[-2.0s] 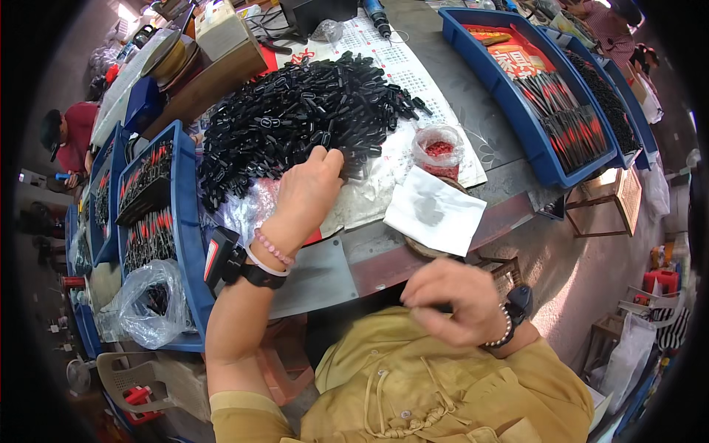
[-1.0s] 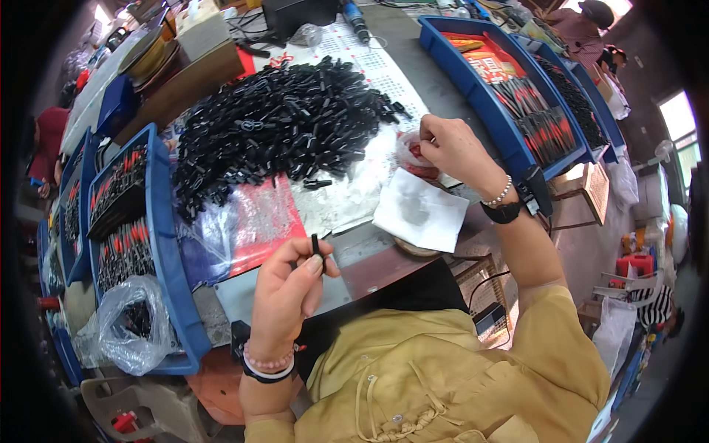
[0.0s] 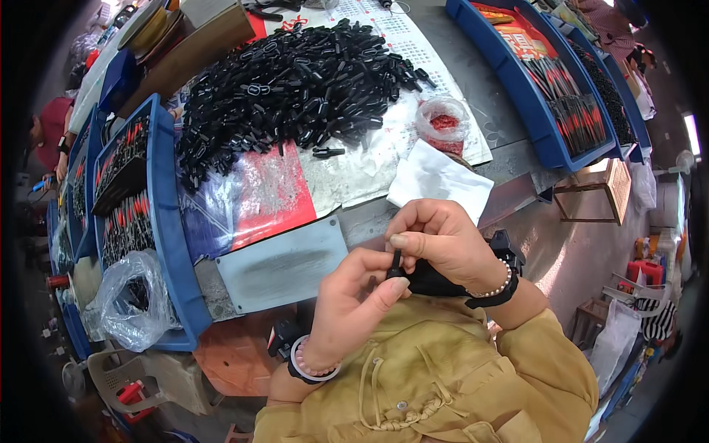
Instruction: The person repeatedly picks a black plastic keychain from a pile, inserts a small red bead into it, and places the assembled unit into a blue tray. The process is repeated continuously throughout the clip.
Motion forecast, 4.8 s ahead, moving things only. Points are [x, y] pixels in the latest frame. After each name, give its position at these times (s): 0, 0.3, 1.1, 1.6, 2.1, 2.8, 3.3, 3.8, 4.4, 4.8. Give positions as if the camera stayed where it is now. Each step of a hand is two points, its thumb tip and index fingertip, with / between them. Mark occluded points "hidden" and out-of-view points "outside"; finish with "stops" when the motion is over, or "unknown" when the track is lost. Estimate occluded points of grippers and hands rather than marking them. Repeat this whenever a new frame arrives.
black plastic keychain piece: [395, 267] [388, 270] [381, 282] [383, 280] [379, 276] [373, 271] [369, 276] [370, 279] [298, 264] hidden
left hand: [400, 283]/[397, 263] [392, 285]/[389, 270] [386, 293]/[373, 268] [390, 293]/[374, 270] [384, 291]/[366, 267] [373, 287]/[360, 262] [345, 263]/[376, 255] [348, 266]/[378, 257] [281, 226]/[307, 216] [332, 161]/[327, 147]
right hand: [397, 236]/[389, 236] [395, 243]/[387, 242] [392, 270]/[387, 262] [391, 272]/[392, 266] [395, 268]/[390, 255] [387, 257]/[377, 244] [377, 247]/[380, 249] [374, 252]/[381, 253] [409, 245]/[400, 244] [439, 257]/[434, 253]

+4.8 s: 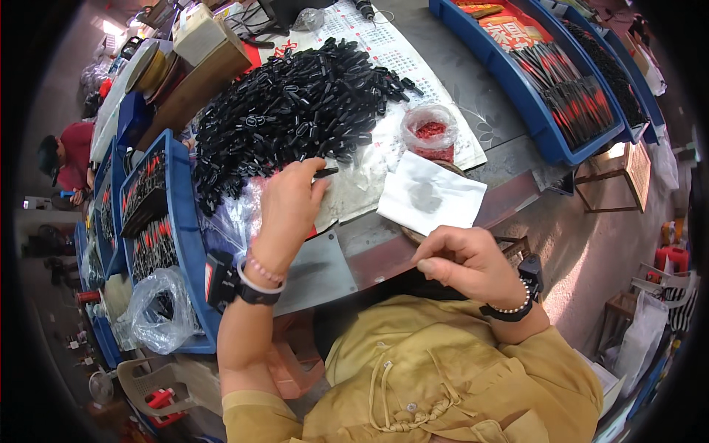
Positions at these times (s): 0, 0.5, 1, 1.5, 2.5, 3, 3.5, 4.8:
black plastic keychain piece: [325, 173] [307, 188] [346, 270] [363, 276] [372, 288] [388, 285] [386, 294] [375, 295]
left hand: [328, 179]/[322, 166] [310, 194]/[302, 185] [351, 279]/[360, 266] [371, 291]/[371, 267] [375, 293]/[385, 275] [378, 288]/[399, 259] [372, 293]/[384, 282] [369, 302]/[369, 282]
right hand: [424, 266]/[421, 262] [444, 132]/[445, 124] [433, 131]/[435, 127] [433, 125]/[437, 118] [435, 122]/[437, 115] [426, 186]/[422, 182] [391, 259]/[385, 260] [382, 296]/[380, 287]

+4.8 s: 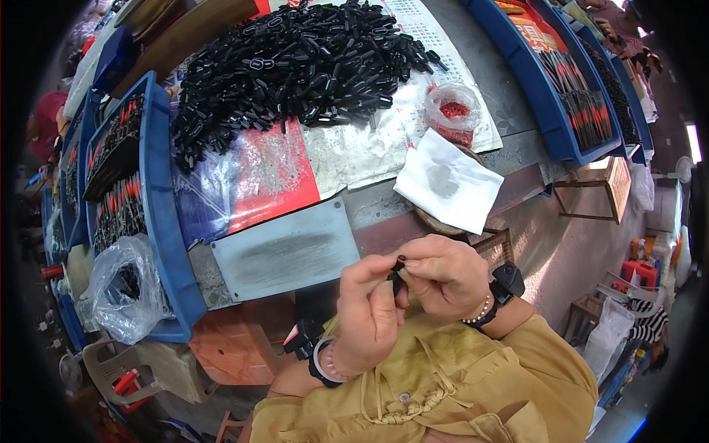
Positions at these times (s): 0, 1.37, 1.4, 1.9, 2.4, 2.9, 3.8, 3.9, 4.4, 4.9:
black plastic keychain piece: [397, 275] [409, 281] [409, 281] [400, 281] [379, 260] [378, 261] [362, 296] [346, 289] [256, 244] [264, 248]
left hand: [386, 284]/[387, 260] [405, 295]/[395, 267] [408, 296]/[396, 267] [397, 292]/[386, 267] [381, 271]/[371, 261] [374, 269]/[370, 260] [379, 292]/[382, 282] [367, 291]/[372, 289] [229, 204]/[250, 211] [252, 202]/[268, 199]
right hand: [399, 277]/[406, 266] [409, 258]/[405, 248] [410, 259]/[408, 248] [404, 257]/[395, 250] [419, 252]/[413, 247] [412, 260]/[406, 251] [380, 295]/[365, 286] [374, 297]/[356, 287] [405, 281]/[396, 277] [397, 288]/[388, 283]

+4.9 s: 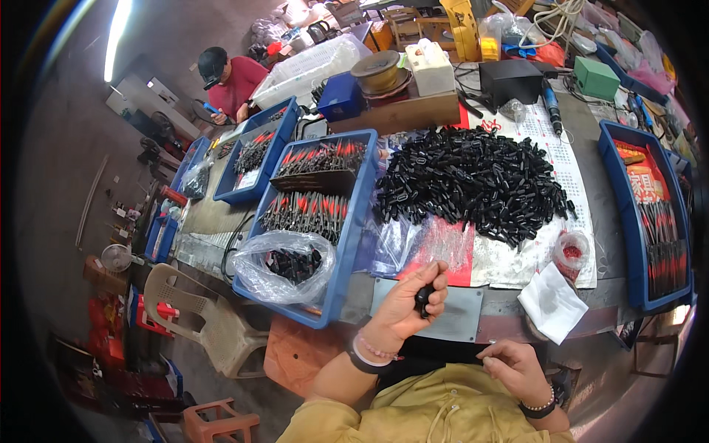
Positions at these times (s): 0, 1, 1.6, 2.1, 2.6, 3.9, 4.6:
black plastic keychain piece: hidden hidden [487, 299] [492, 328] [494, 353] [456, 346] [479, 355]
left hand: [431, 265]/[442, 268] [467, 218]/[454, 211] [487, 298]/[492, 300] [501, 353]/[498, 361] [495, 365]/[498, 358] [450, 354]/[465, 347] [472, 363]/[484, 360]
right hand: [487, 362]/[482, 358] [486, 376]/[482, 369] [506, 360]/[514, 333] [499, 364]/[502, 347] [505, 347]/[500, 347] [572, 250]/[577, 247] [578, 245]/[581, 246]

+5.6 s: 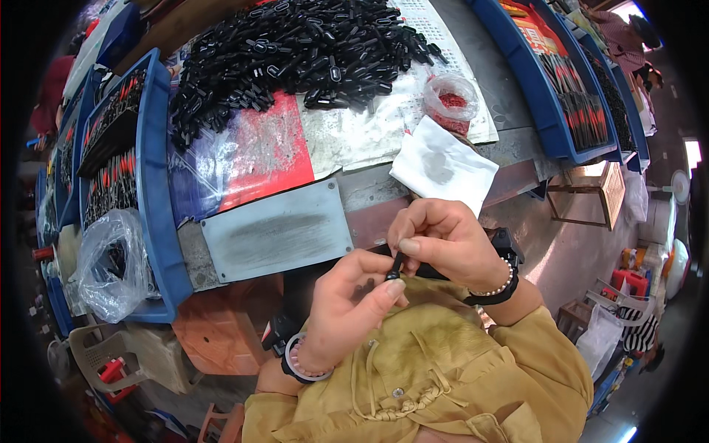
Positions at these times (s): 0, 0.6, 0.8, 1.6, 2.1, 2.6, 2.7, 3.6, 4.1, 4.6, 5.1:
black plastic keychain piece: [395, 268] [389, 268] [386, 263] [367, 252] [368, 249] [365, 253] [357, 248] hidden hidden hidden hidden
small red bead: hidden hidden [388, 252] [370, 241] [369, 239] [363, 259] [356, 251] hidden hidden hidden hidden
left hand: [398, 287]/[396, 270] [393, 283]/[379, 247] [393, 279]/[375, 252] [367, 267]/[353, 241] [365, 265]/[352, 241] [363, 265]/[347, 254] [357, 263]/[343, 251] [102, 240]/[99, 237] [257, 142]/[256, 122] [256, 106]/[253, 102] [279, 114]/[272, 106]
right hand: [404, 245]/[403, 243] [400, 264]/[402, 252] [393, 262]/[397, 253] [377, 256]/[372, 238] [380, 251]/[374, 237] [374, 264]/[370, 252] [372, 258]/[366, 247] [141, 281]/[136, 265] [325, 289]/[315, 278] [457, 203]/[450, 192] [455, 102]/[451, 103]

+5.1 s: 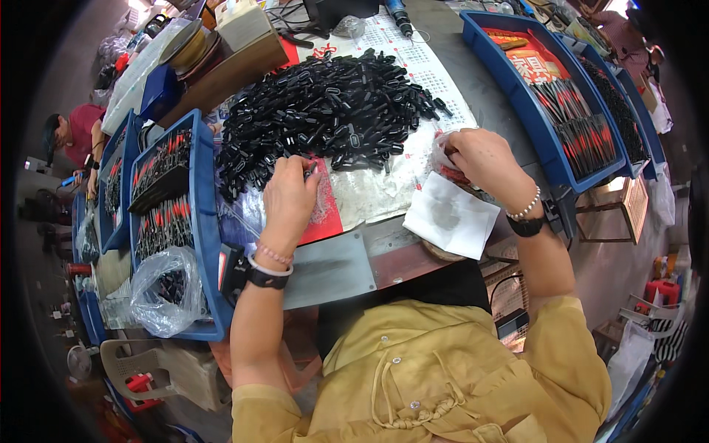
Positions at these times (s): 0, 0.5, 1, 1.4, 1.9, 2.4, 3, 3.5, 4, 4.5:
black plastic keychain piece: [309, 169] [320, 213] [360, 259] [364, 272] [386, 286] [391, 288] [395, 288] stops
left hand: [312, 173]/[305, 166] [324, 224]/[321, 212] [355, 272]/[366, 252] [353, 278]/[372, 259] [385, 299]/[390, 278] [394, 301]/[399, 284] [392, 300]/[403, 280] [395, 298]/[406, 281] unknown
right hand: [460, 152]/[457, 153] [456, 154]/[461, 152] [467, 146]/[467, 140] [467, 142]/[470, 141] [472, 142]/[469, 136] [468, 143]/[465, 141] [469, 138]/[464, 136] [468, 136]/[466, 138] [473, 135]/[467, 129] [440, 206]/[437, 203]

